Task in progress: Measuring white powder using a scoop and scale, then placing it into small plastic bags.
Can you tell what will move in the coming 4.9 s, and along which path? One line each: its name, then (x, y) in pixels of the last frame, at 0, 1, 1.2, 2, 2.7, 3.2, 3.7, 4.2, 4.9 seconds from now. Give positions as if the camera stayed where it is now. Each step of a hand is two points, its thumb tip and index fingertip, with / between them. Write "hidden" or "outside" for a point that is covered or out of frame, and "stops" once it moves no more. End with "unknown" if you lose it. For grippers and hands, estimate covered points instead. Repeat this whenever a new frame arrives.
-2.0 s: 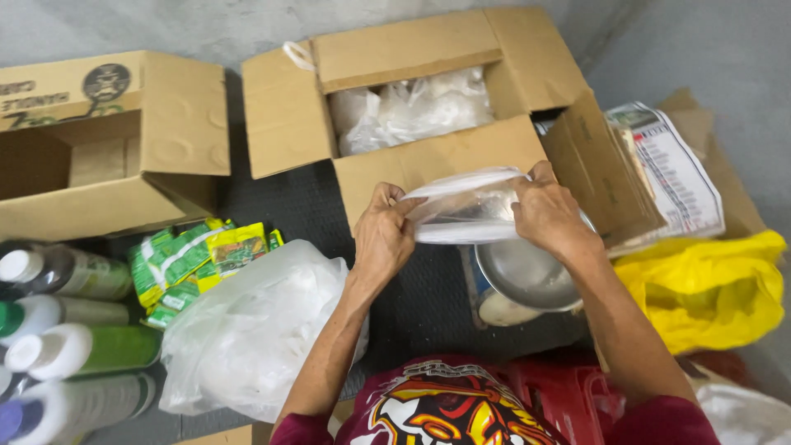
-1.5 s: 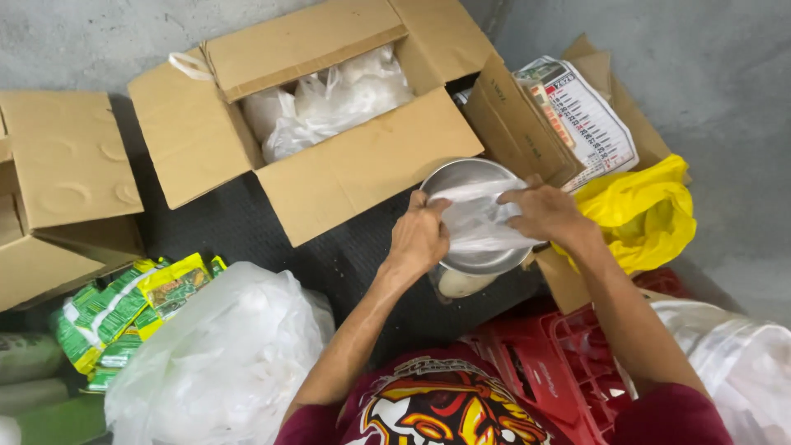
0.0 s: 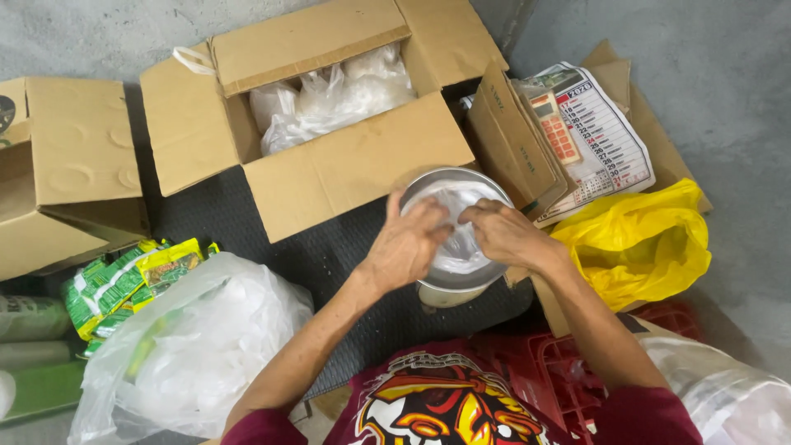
small clear plastic bag: (457, 225) (442, 227) (450, 227) (511, 242) (553, 252) stops
red plastic scoop: hidden hidden outside outside (694, 410) outside hidden hidden outside
white woven sack: (723, 396) (723, 396) (723, 396) (723, 396) outside outside (783, 418) outside outside
left hand: (430, 245)/(448, 231) (415, 240)/(431, 233) (421, 235)/(442, 220) (555, 291)/(579, 269) (749, 412)/(785, 362) (676, 355)/(674, 332) (584, 363)/(579, 360) (657, 380)/(649, 357) (710, 393)/(705, 366)
right hand: (482, 230)/(465, 221) (456, 231)/(451, 218) (467, 239)/(454, 228) (614, 337)/(630, 314) outside/(730, 442) outside outside outside outside

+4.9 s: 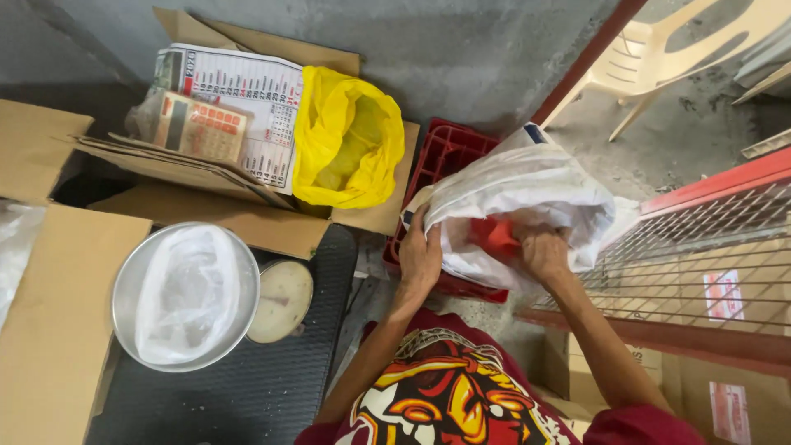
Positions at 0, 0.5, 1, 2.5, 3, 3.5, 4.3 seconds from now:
red plastic scoop: (497, 236) (487, 228) hidden (467, 244) (465, 237) (464, 230) (480, 225)
white woven sack: (517, 213) (522, 209) (508, 228) (482, 215) (500, 224) (488, 216) (478, 206)
left hand: (437, 223)/(425, 204) (470, 207)/(466, 190) (527, 246)/(520, 221) (420, 219)/(414, 193) (510, 259)/(510, 231) (423, 192)/(417, 172) (405, 158)/(396, 163)
right hand: (515, 242)/(515, 236) (489, 239)/(492, 228) (533, 239)/(525, 222) (476, 251)/(476, 238) (464, 231)/(476, 219) (478, 247)/(487, 246) (501, 255)/(514, 255)

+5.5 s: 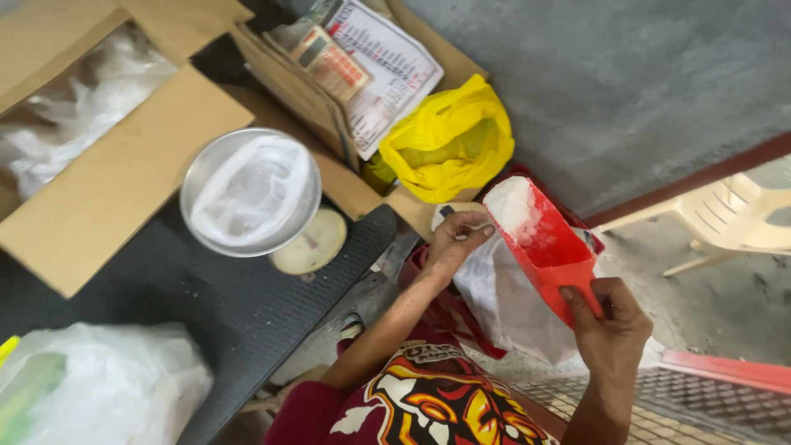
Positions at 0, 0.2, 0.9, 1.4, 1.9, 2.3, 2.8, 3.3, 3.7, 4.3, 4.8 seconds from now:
small clear plastic bag: (251, 190) (251, 190) (251, 190) (263, 213) (268, 211) (269, 211) (271, 212) (267, 208) (254, 196) stops
red plastic scoop: (544, 245) (504, 233) (301, 200) (226, 214) (195, 211) (220, 211) (237, 209) (286, 213) (406, 231) (581, 344) (528, 271)
white woven sack: (509, 290) (509, 290) (509, 290) (509, 290) (509, 290) (509, 290) (509, 290) (509, 290) (509, 290) (556, 289) (544, 273)
left hand: (490, 231)/(485, 219) (466, 240)/(462, 231) (176, 232)/(135, 215) (189, 229)/(176, 228) (191, 229)/(177, 229) (192, 229)/(178, 222) (197, 224)/(184, 214) (200, 223)/(196, 201) (310, 226)/(319, 212) (528, 276)/(492, 220) (489, 254)/(476, 231)
right hand: (572, 290)/(587, 296) (532, 272)/(548, 275) (337, 213)/(346, 198) (254, 210)/(241, 212) (223, 223)/(219, 225) (261, 210)/(243, 212) (288, 211)/(260, 204) (329, 230)/(326, 218) (437, 268)/(451, 263) (602, 392)/(621, 393) (539, 289)/(539, 278)

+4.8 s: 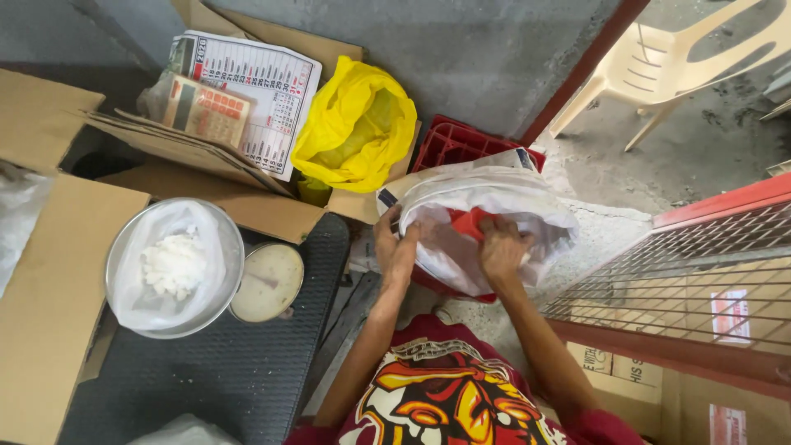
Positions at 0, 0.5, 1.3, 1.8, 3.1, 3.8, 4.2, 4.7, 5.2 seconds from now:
small clear plastic bag: (169, 265) (169, 265) (169, 265) (169, 265) (169, 265) (169, 265) (185, 281) (192, 275) (194, 273)
red plastic scoop: (471, 222) (459, 224) (468, 241) (468, 216) (461, 243) (278, 264) (190, 281) (63, 322) (75, 321)
white woven sack: (482, 220) (484, 224) (497, 234) (495, 217) (454, 259) (408, 317) stops
left hand: (416, 226)/(398, 208) (426, 200)/(419, 189) (450, 207)/(448, 186) (419, 168)/(416, 148) (416, 214)/(409, 187) (196, 327)/(201, 309) (93, 347)/(41, 349) (73, 331)/(69, 327) (78, 328)/(76, 324)
right hand: (488, 235)/(484, 225) (467, 243)/(461, 236) (473, 256)/(478, 253) (483, 250)/(495, 250) (498, 288)/(512, 287) (329, 282)/(335, 269) (236, 285)/(239, 266) (95, 316)/(90, 323) (101, 316)/(100, 316)

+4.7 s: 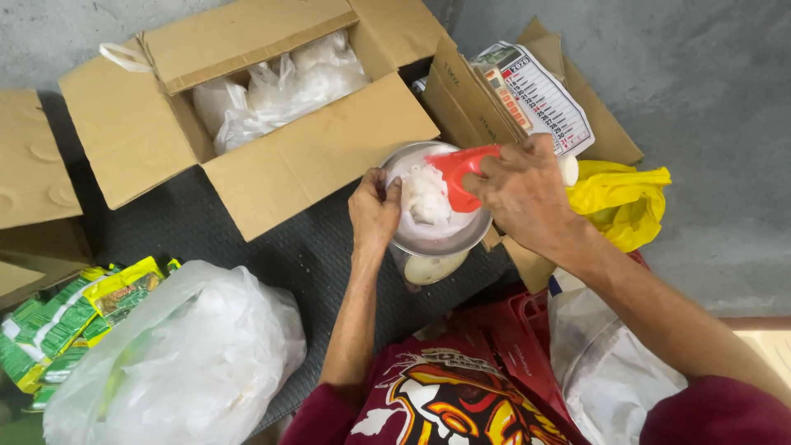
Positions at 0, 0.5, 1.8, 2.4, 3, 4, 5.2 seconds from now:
small clear plastic bag: (425, 198) (428, 198) (431, 199) (443, 197) (449, 165) stops
red plastic scoop: (462, 174) (459, 179) (478, 179) (512, 185) (647, 256) (670, 353) (658, 341)
white woven sack: (614, 365) (614, 365) (614, 365) (614, 365) (614, 365) (716, 347) (730, 358)
left hand: (397, 179)/(386, 174) (398, 179)/(389, 175) (406, 179)/(411, 175) (420, 178)/(409, 153) (567, 238)/(571, 225) (672, 296)/(664, 255) (703, 321)/(719, 301)
right hand: (489, 188)/(477, 189) (484, 190)/(477, 188) (519, 165)/(496, 163) (559, 208)/(558, 190) (679, 293)/(704, 289) (669, 380)/(692, 382) (659, 355)/(661, 354)

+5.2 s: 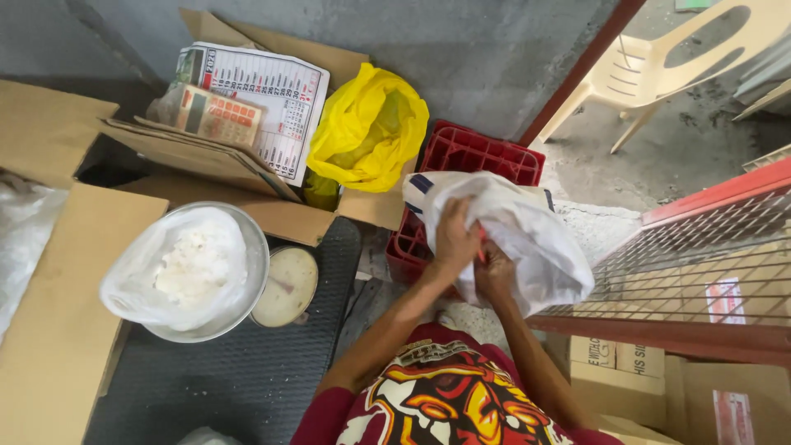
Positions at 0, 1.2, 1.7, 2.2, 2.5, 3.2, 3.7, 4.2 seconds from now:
red plastic scoop: (480, 242) (462, 225) (461, 221) (460, 215) (462, 226) (477, 240) (448, 234) (292, 252)
white woven sack: (507, 240) (492, 214) (497, 223) (496, 214) (492, 208) (486, 213) (480, 243) (480, 243)
left hand: (476, 221)/(473, 197) (416, 196)/(413, 177) (483, 234)/(492, 207) (425, 180)/(421, 159) (419, 170)/(410, 147) (422, 175)/(415, 163) (405, 211)/(401, 195) (238, 315)/(244, 299)
right hand: (487, 253)/(488, 251) (467, 243)/(472, 239) (465, 231)/(472, 213) (470, 243)/(481, 241) (476, 261)/(490, 262) (497, 283)/(514, 289) (481, 280)/(497, 281) (344, 274)/(354, 261)

